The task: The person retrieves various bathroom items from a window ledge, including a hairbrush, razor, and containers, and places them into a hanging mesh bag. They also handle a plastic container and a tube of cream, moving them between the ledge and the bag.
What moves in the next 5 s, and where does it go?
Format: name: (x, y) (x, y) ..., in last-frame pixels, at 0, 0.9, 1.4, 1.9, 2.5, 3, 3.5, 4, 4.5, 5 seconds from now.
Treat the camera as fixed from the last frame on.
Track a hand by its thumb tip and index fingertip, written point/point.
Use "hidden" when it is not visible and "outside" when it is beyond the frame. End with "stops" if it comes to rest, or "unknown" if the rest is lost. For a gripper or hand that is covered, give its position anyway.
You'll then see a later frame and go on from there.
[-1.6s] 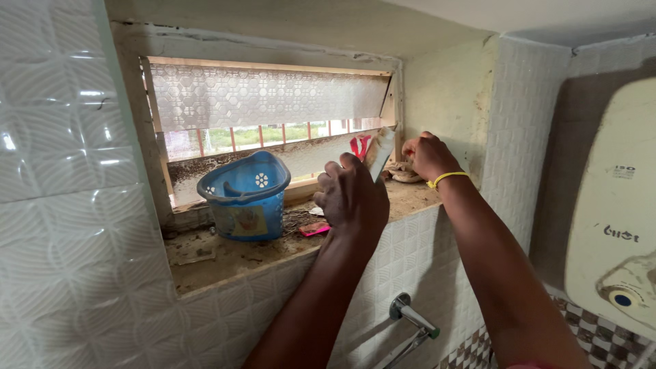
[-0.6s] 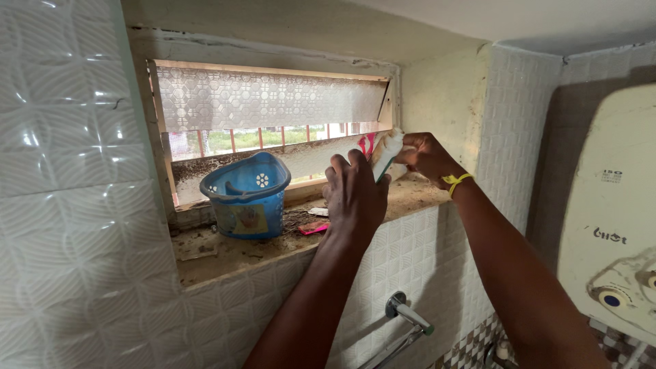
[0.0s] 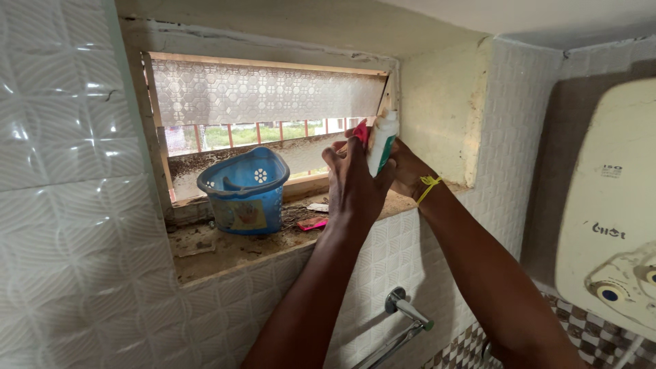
white bottle with green label: (382, 145) (391, 150) (377, 141) (381, 149) (481, 216) outside outside outside outside hidden
pink plastic packet: (361, 133) (372, 136) (356, 130) (362, 135) (455, 186) outside outside outside outside hidden
red razor: hidden hidden hidden hidden (473, 145) outside outside outside outside outside
stained cream tube: (386, 142) (351, 135) hidden hidden (439, 166) outside outside outside hidden hidden
left hand: (392, 165)/(359, 135) (397, 176)/(373, 147) (386, 168)/(356, 138) (383, 173)/(363, 146) (481, 237)/(463, 164) outside outside outside outside unknown
right hand: (371, 144)/(354, 133) (381, 139)/(346, 139) (362, 154)/(342, 148) (358, 188)/(354, 177) (466, 170)/(468, 152) outside outside outside outside outside

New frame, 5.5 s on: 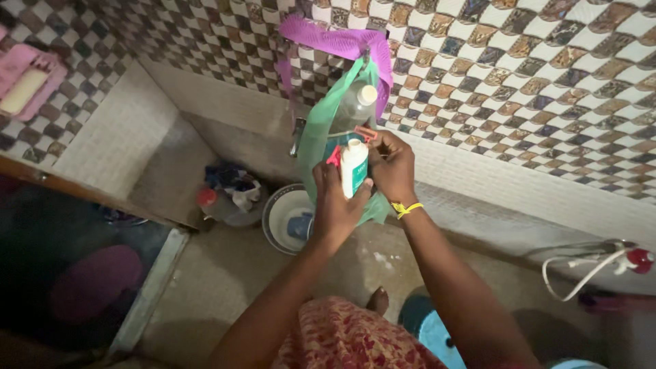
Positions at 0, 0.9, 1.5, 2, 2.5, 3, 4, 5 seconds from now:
white bottle with green label: (354, 169) (340, 158) (323, 162) (319, 166) (335, 168) (350, 165) (346, 169) (330, 174)
pink plastic packet: (334, 157) (317, 141) (299, 145) (294, 148) (311, 149) (330, 145) (324, 151) (310, 156)
red razor: (367, 135) (358, 136) (350, 137) hidden hidden hidden (381, 134) (381, 134)
left hand: (369, 184)/(340, 158) (358, 173)/(336, 152) (339, 174)/(327, 151) (335, 177)/(323, 157) (348, 181)/(338, 158) (365, 181)/(355, 158) (357, 182)/(356, 175) (341, 187)/(337, 185)
right hand: (368, 146)/(363, 135) (376, 161)/(366, 146) (374, 136)/(363, 120) (358, 148)/(344, 125) (355, 151)/(349, 142) (364, 182)/(367, 165) (358, 184)/(358, 160) (354, 182)/(360, 166)

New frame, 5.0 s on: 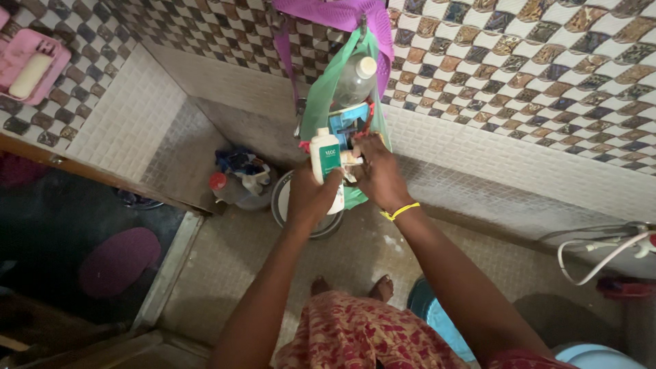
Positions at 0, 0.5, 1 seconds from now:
white bottle with green label: (327, 161) (322, 162) (288, 164)
pink plastic packet: (305, 146) (301, 149) (268, 158)
stained cream tube: (351, 158) (347, 152) (314, 153)
left hand: (339, 173)/(336, 172) (333, 170)/(331, 179) (304, 174)/(301, 171)
right hand: (352, 167)/(356, 150) (347, 162)/(359, 149) (312, 165)/(319, 145)

